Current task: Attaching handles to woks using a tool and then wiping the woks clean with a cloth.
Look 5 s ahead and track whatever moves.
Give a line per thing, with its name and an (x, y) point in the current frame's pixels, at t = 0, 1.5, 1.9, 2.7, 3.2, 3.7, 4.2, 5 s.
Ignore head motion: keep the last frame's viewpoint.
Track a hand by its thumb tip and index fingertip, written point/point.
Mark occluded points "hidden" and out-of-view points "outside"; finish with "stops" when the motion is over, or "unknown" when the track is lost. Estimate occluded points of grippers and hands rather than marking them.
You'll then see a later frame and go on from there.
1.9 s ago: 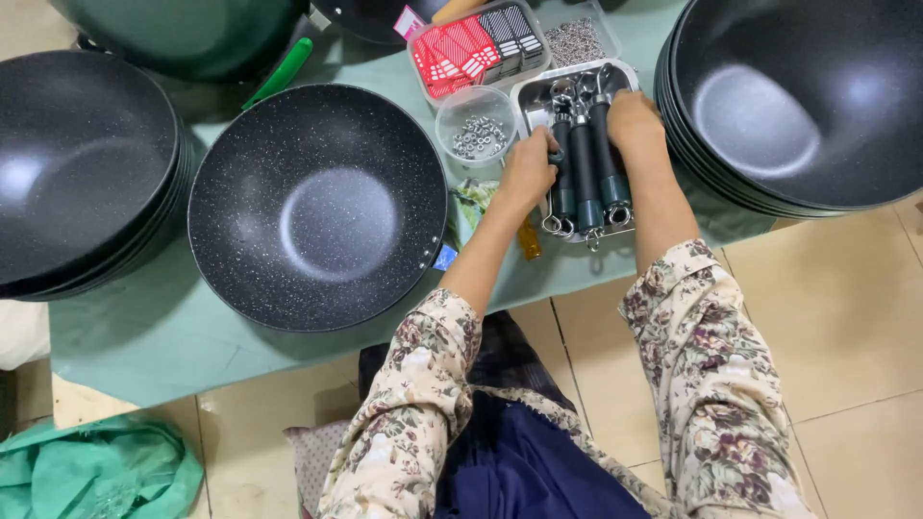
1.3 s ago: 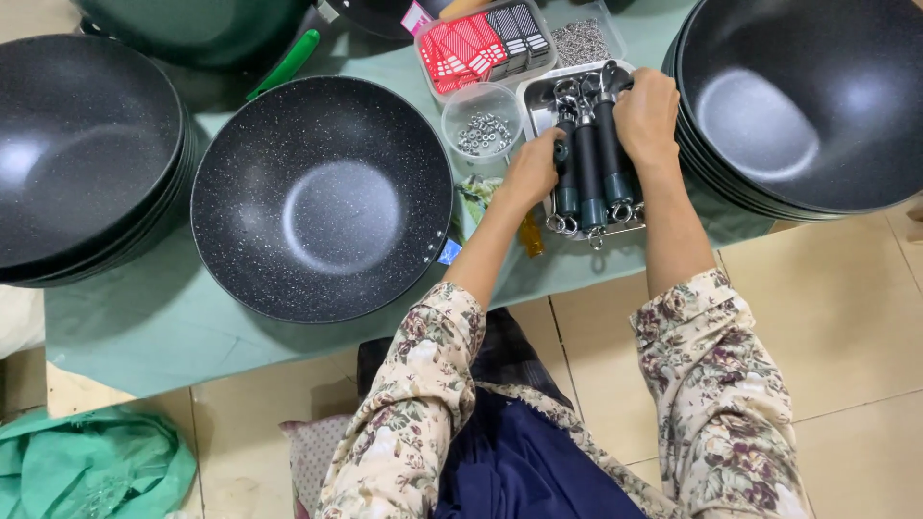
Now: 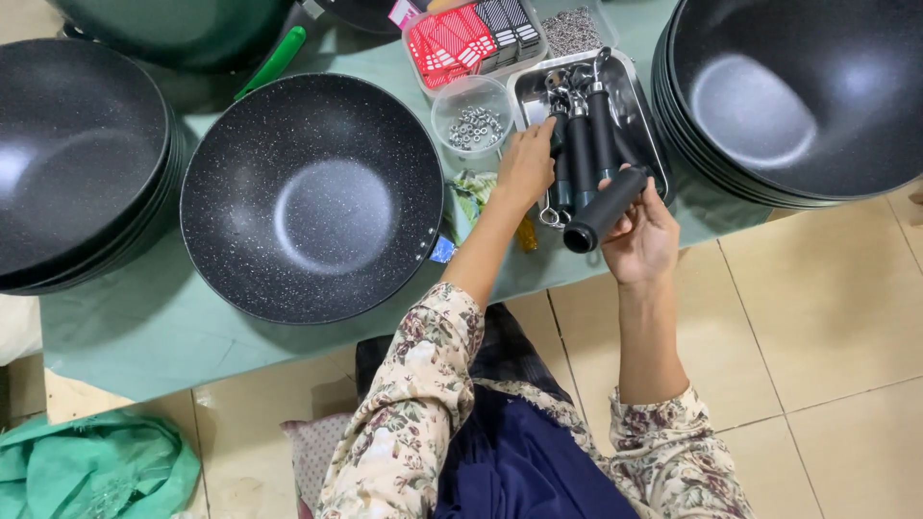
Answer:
black tubular handle grip: (606, 208) (490, 305) (484, 309) (551, 325) (554, 325) (557, 318) (576, 284) (587, 265)
left hand: (550, 160)/(551, 118) (484, 346)/(483, 311) (479, 348)/(481, 316) (451, 257)/(460, 251) (454, 255)/(456, 256) (439, 244)/(457, 226) (467, 216)/(481, 218) (481, 213)/(491, 218)
right hand: (654, 182)/(624, 170) (492, 323)/(502, 281) (479, 329)/(492, 286) (564, 352)/(567, 315) (576, 349)/(570, 316) (588, 346)/(581, 308) (619, 295)/(624, 274) (629, 266)/(599, 245)

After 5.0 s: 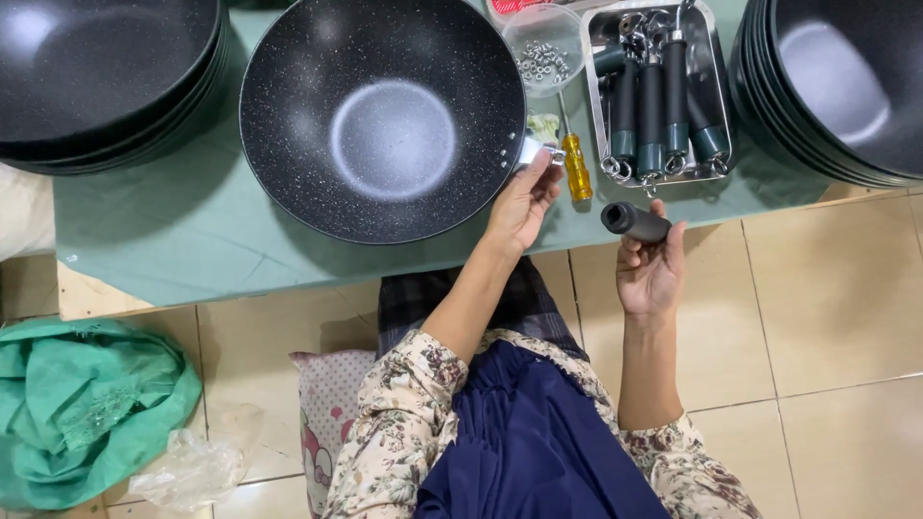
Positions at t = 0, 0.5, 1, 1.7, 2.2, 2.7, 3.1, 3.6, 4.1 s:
black tubular handle grip: (639, 223) (622, 196) (621, 185) (625, 171) (632, 171) (638, 192) (636, 193) (618, 185) (619, 183)
right hand: (684, 228)/(654, 204) (686, 215)/(675, 196) (681, 200)/(680, 182) (691, 175)/(686, 162) (686, 175)/(690, 151) (692, 193)/(674, 164) (688, 193)/(663, 172) (678, 188)/(657, 177) (685, 190)/(675, 174)

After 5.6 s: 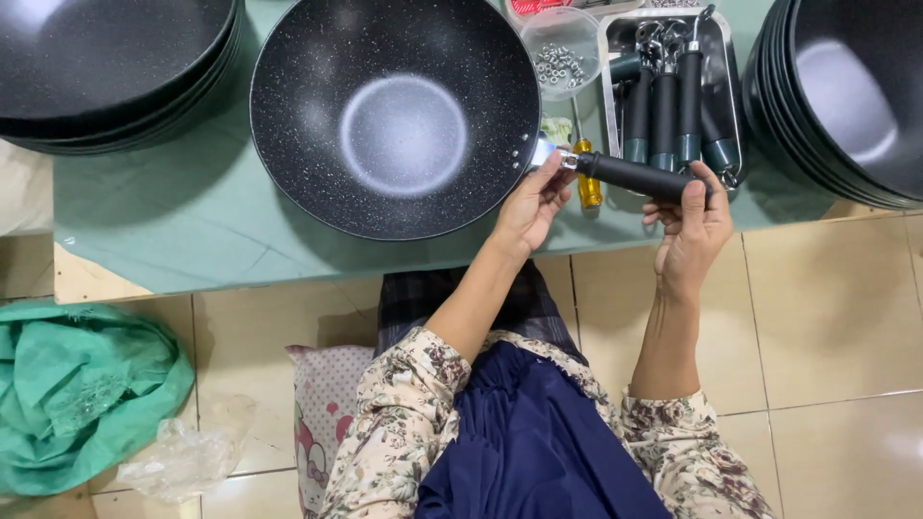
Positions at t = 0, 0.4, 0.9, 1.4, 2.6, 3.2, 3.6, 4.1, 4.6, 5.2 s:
black tubular handle grip: (640, 177) (645, 186) (656, 202) (652, 159) (645, 149) (645, 139) stops
left hand: (557, 152)/(558, 168) (556, 154)/(560, 166) (555, 138)/(564, 143) (557, 127)/(563, 122) (564, 129)/(562, 118) (564, 130)/(562, 117) (565, 131)/(563, 118) (569, 135)/(566, 119) stops
right hand: (702, 186)/(698, 166) (713, 197)/(706, 168) (703, 198)/(677, 168) (714, 167)/(707, 142) (709, 150)/(711, 130) (714, 134)/(712, 115) (707, 137)/(703, 120) (704, 134)/(695, 120) (706, 126)/(692, 121) (707, 126)/(689, 128)

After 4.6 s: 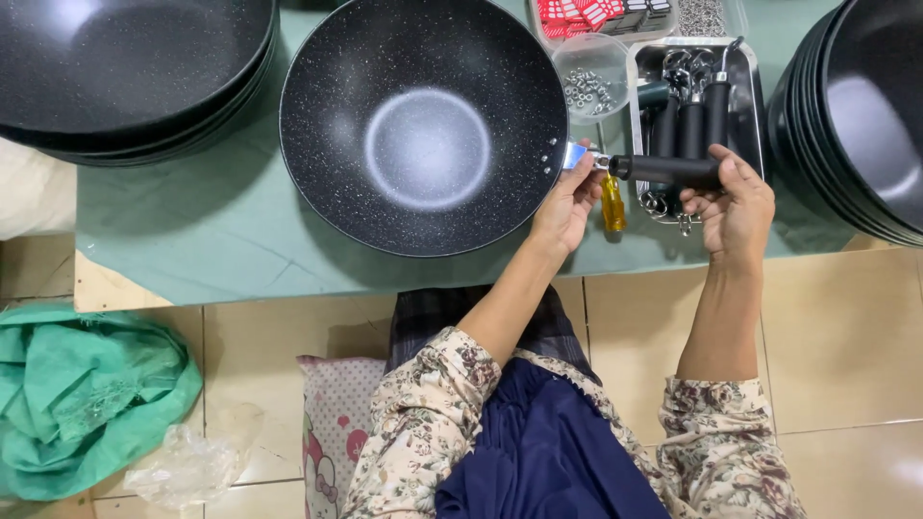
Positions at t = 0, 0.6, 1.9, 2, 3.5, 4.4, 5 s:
black speckled wok: (423, 125) (424, 125) (427, 119) (426, 120) (419, 112) (419, 94) (419, 94)
black tubular handle grip: (666, 170) (667, 170) (658, 171) (658, 170) (645, 181) (646, 162) (646, 162)
long metal eye bolt: hidden hidden hidden hidden hidden (620, 253) (641, 270)
left hand: (591, 160)/(590, 144) (592, 161)/(590, 143) (593, 151)/(591, 150) (594, 151)/(591, 153) (581, 161)/(585, 169) (605, 215)/(610, 195) (633, 220)/(654, 202)
right hand: (725, 158)/(710, 151) (725, 157)/(707, 157) (701, 185)/(718, 155) (700, 183)/(721, 150) (633, 200)/(636, 224) (615, 306)/(621, 302) (643, 335)/(633, 329)

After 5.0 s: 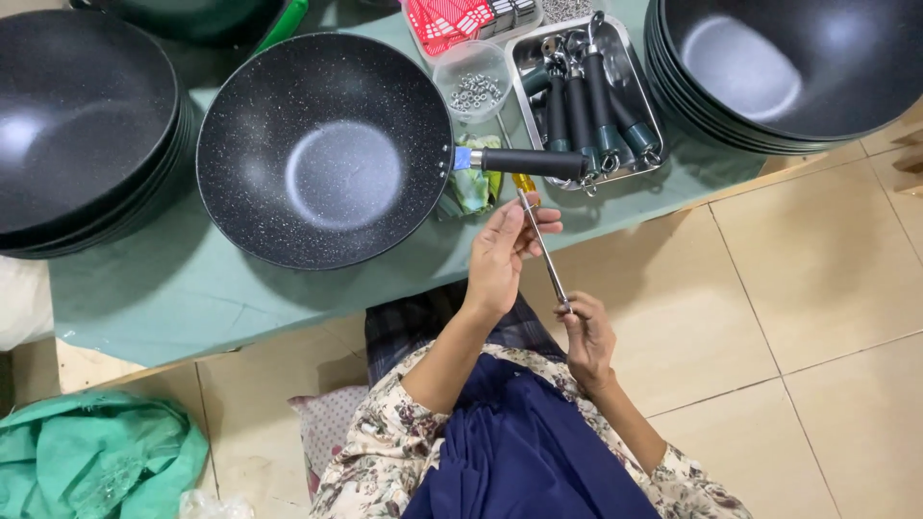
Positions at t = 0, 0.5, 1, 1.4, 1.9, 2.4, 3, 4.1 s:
long metal eye bolt: (545, 254) (630, 171) (625, 181) (621, 179) (576, 193) (533, 253) (525, 272) (483, 248)
dark green handle end cap: (535, 81) (535, 81) (544, 64) (551, 52) (507, 135) (441, 228) (448, 264) (517, 266)
left hand: (515, 212)/(534, 191) (572, 178)/(589, 143) (528, 75)/(531, 65) (540, 64)/(557, 35) (508, 154)/(511, 110) (441, 243)/(452, 205) (456, 290)/(434, 224) (513, 268)/(511, 253)
right hand: (569, 313)/(562, 310) (637, 243)/(623, 238) (653, 244)/(639, 239) (657, 241)/(643, 235) (643, 246)/(627, 240) (620, 282)/(607, 280) (601, 283)/(589, 283) (550, 284)/(541, 271)

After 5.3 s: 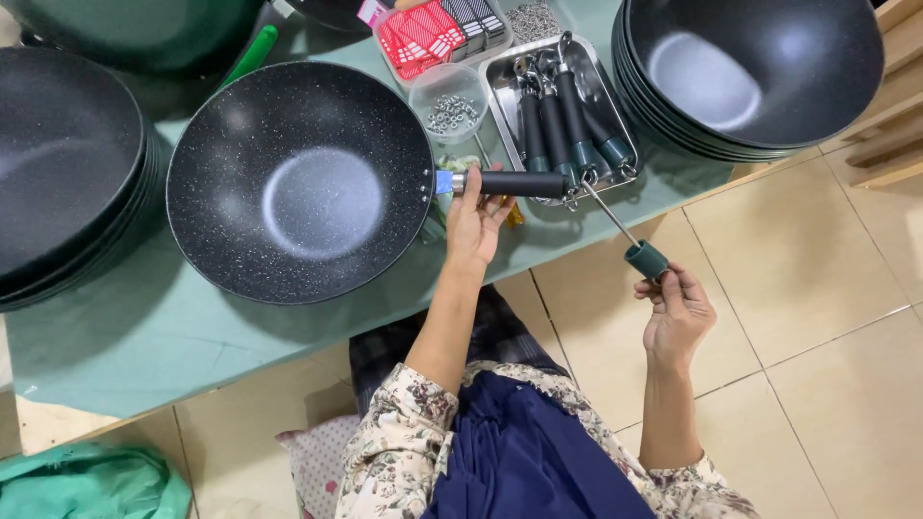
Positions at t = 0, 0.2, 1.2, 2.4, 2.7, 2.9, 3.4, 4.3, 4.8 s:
black tubular handle grip: (516, 185) (513, 201) (505, 217) stops
long metal eye bolt: (622, 229) (621, 240) (575, 239) (595, 233) stops
dark green handle end cap: (646, 259) (651, 266) (611, 251) (571, 233) (570, 232) (573, 230) (568, 233) (565, 227) (564, 227)
left hand: (474, 170)/(481, 166) (468, 186)/(477, 182) (450, 199)/(465, 193) (451, 200)/(466, 193) (450, 199)/(466, 192) (450, 200)/(465, 193) (452, 198)/(466, 190) (541, 227)/(538, 218) (539, 223)/(537, 213)
right hand: (671, 275)/(670, 266) (678, 277)/(677, 269) (644, 255)/(639, 246) (605, 232)/(599, 224) (602, 231)/(594, 224) (610, 227)/(602, 221) (601, 232)/(594, 223) (601, 231)/(600, 216) (606, 227)/(603, 219)

